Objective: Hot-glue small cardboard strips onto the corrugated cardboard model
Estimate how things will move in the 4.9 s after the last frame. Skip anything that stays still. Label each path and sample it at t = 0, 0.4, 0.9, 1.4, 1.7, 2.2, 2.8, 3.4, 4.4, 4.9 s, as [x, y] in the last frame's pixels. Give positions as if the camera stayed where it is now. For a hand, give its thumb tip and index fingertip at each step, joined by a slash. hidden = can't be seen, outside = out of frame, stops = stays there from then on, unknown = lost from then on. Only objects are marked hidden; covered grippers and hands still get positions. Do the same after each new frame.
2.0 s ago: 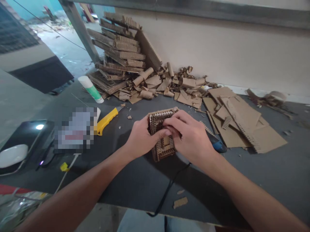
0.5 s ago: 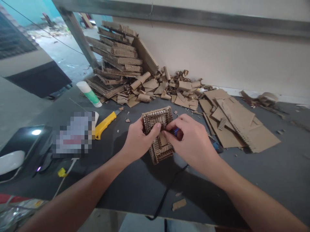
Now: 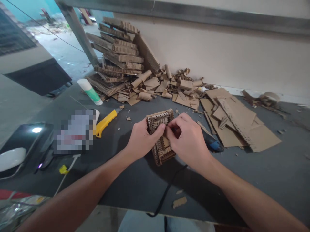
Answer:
rectangular corrugated cardboard model: [162, 137] [163, 137] [167, 133] [177, 145] [170, 128] [154, 109] [164, 123] [165, 131] [164, 128] [162, 123]
small cardboard strip: hidden hidden hidden hidden hidden [203, 125] [197, 106] [165, 127] [170, 122] [175, 113]
left hand: [164, 125]/[162, 121] [163, 121]/[161, 120] [161, 120]/[155, 108] [171, 139]/[169, 124] [164, 125]/[156, 117] [147, 107]/[139, 109] [157, 118]/[150, 117] [161, 122]/[155, 120] [163, 124]/[153, 119] [160, 119]/[147, 119]
right hand: [168, 126]/[170, 134] [170, 122]/[172, 127] [178, 125]/[172, 119] [178, 128]/[170, 129] [191, 116]/[184, 112] [206, 121]/[207, 124] [201, 108]/[199, 108] [175, 124]/[172, 126] [177, 122]/[174, 121] [181, 116]/[181, 104]

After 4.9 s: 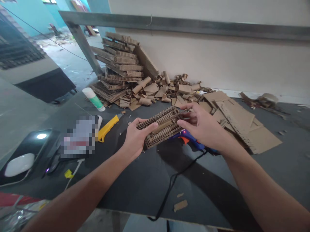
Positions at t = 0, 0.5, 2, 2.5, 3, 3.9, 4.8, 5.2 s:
rectangular corrugated cardboard model: [161, 127] [168, 135] [164, 144] [162, 138] [160, 135] stops
small cardboard strip: [173, 117] [174, 122] [166, 139] [162, 136] [162, 133] [161, 134] [161, 130] [160, 131]
left hand: [159, 124]/[147, 124] [167, 137]/[160, 130] [171, 136]/[168, 131] [166, 129]/[163, 126] [163, 127]/[158, 123] [164, 128]/[157, 123] [165, 140]/[160, 120] [161, 138]/[158, 120]
right hand: [178, 120]/[179, 109] [177, 118]/[178, 108] [176, 123]/[170, 125] [171, 124]/[168, 127] [172, 122]/[166, 123] [170, 123]/[164, 125] [170, 122]/[164, 123] [168, 124]/[163, 124]

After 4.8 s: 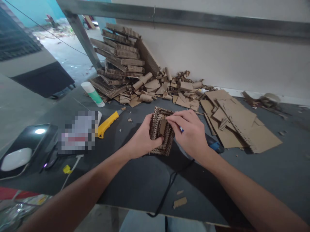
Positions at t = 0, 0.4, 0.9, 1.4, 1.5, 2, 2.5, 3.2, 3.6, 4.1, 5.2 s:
rectangular corrugated cardboard model: [161, 131] [160, 132] [160, 128] [160, 129] [160, 130] [156, 138] [152, 144] stops
left hand: [165, 138]/[161, 117] [161, 136]/[159, 117] [159, 133]/[153, 108] [156, 133]/[157, 117] [157, 133]/[157, 117] [159, 127]/[162, 122] [159, 127]/[165, 127] [159, 128]/[163, 129] [159, 128]/[163, 131] [161, 130]/[166, 134] [152, 115]/[149, 118]
right hand: [172, 119]/[165, 120] [169, 121]/[164, 121] [173, 119]/[168, 119] [173, 119]/[168, 120] [172, 120]/[168, 120] [167, 124]/[164, 125] [167, 127]/[163, 128] [167, 128]/[163, 131] [167, 129]/[164, 133] [175, 118]/[175, 121] [183, 135]/[189, 137]

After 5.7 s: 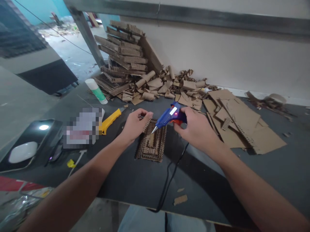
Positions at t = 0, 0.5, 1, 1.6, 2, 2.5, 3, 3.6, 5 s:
blue hot glue gun: [171, 115] [166, 118] [166, 116] [164, 118] [163, 120] [169, 114] [225, 123] [235, 144] [171, 94]
small cardboard strip: hidden hidden hidden hidden hidden hidden [152, 130] hidden [136, 149]
left hand: [154, 113]/[150, 117] [156, 112]/[153, 118] [156, 113]/[153, 119] [156, 113]/[152, 119] [156, 114]/[153, 120] [157, 116]/[153, 121] [159, 116]/[155, 122] [158, 115]/[154, 119] [150, 126]/[151, 132]
right hand: [176, 123]/[178, 116] [172, 124]/[171, 116] [171, 123]/[172, 114] [173, 122]/[171, 116] [173, 122]/[171, 121] [177, 118]/[174, 116] [220, 131]/[216, 132] [223, 168]/[222, 151] [144, 139]/[148, 135]

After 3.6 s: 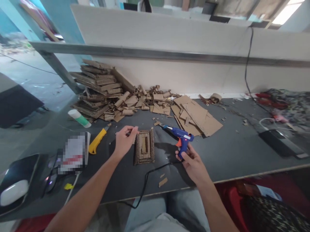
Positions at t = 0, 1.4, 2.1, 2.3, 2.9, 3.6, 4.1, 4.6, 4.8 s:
rectangular corrugated cardboard model: [144, 146] [144, 146] [152, 143] [153, 142] [154, 140] stops
blue hot glue gun: [181, 137] [133, 118] [129, 121] [134, 121] stops
green and white glue stick: [80, 119] [80, 119] [80, 119] [80, 119] [81, 120] [135, 115] [106, 114] [124, 114] [138, 112]
small cardboard strip: hidden [126, 158] [119, 148] hidden hidden hidden hidden hidden hidden
left hand: [138, 128]/[136, 131] [133, 138]/[134, 142] [123, 131]/[122, 135] [93, 119]/[94, 116] [87, 111]/[75, 111] [134, 109]/[132, 106] [106, 108]/[105, 105] [124, 108]/[124, 106] [139, 109]/[139, 105]
right hand: [183, 152]/[184, 142] [129, 148]/[132, 145] [156, 156]/[150, 152] [160, 155]/[154, 152] [179, 159]/[175, 156] [171, 136]/[169, 133] [175, 136]/[173, 134] [171, 126]/[167, 128] [164, 115]/[161, 114]

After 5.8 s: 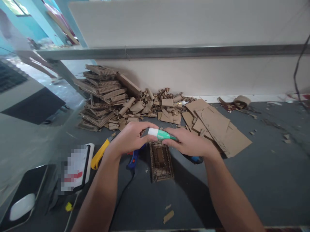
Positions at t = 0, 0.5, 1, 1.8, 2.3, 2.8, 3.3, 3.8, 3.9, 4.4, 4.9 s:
green and white glue stick: [160, 134] [160, 134] [161, 132] [161, 137] [164, 130] [170, 140] [179, 138] [176, 130] [175, 131] [168, 136] [168, 135]
left hand: [156, 137]/[158, 130] [154, 135]/[157, 130] [157, 133]/[158, 128] [150, 122]/[148, 137] [154, 126]/[150, 137] [155, 126]/[154, 133] [151, 128]/[148, 136] [151, 130]/[149, 137] [153, 130]/[151, 135] [156, 126]/[152, 134] [155, 127]/[156, 127]
right hand: [161, 141]/[165, 144] [161, 141]/[165, 143] [163, 140]/[169, 142] [161, 144]/[169, 146] [167, 135]/[168, 128] [169, 141]/[169, 134] [181, 131]/[181, 131] [176, 137]/[176, 133] [176, 138]/[174, 132] [171, 141]/[167, 137] [173, 140]/[166, 136]

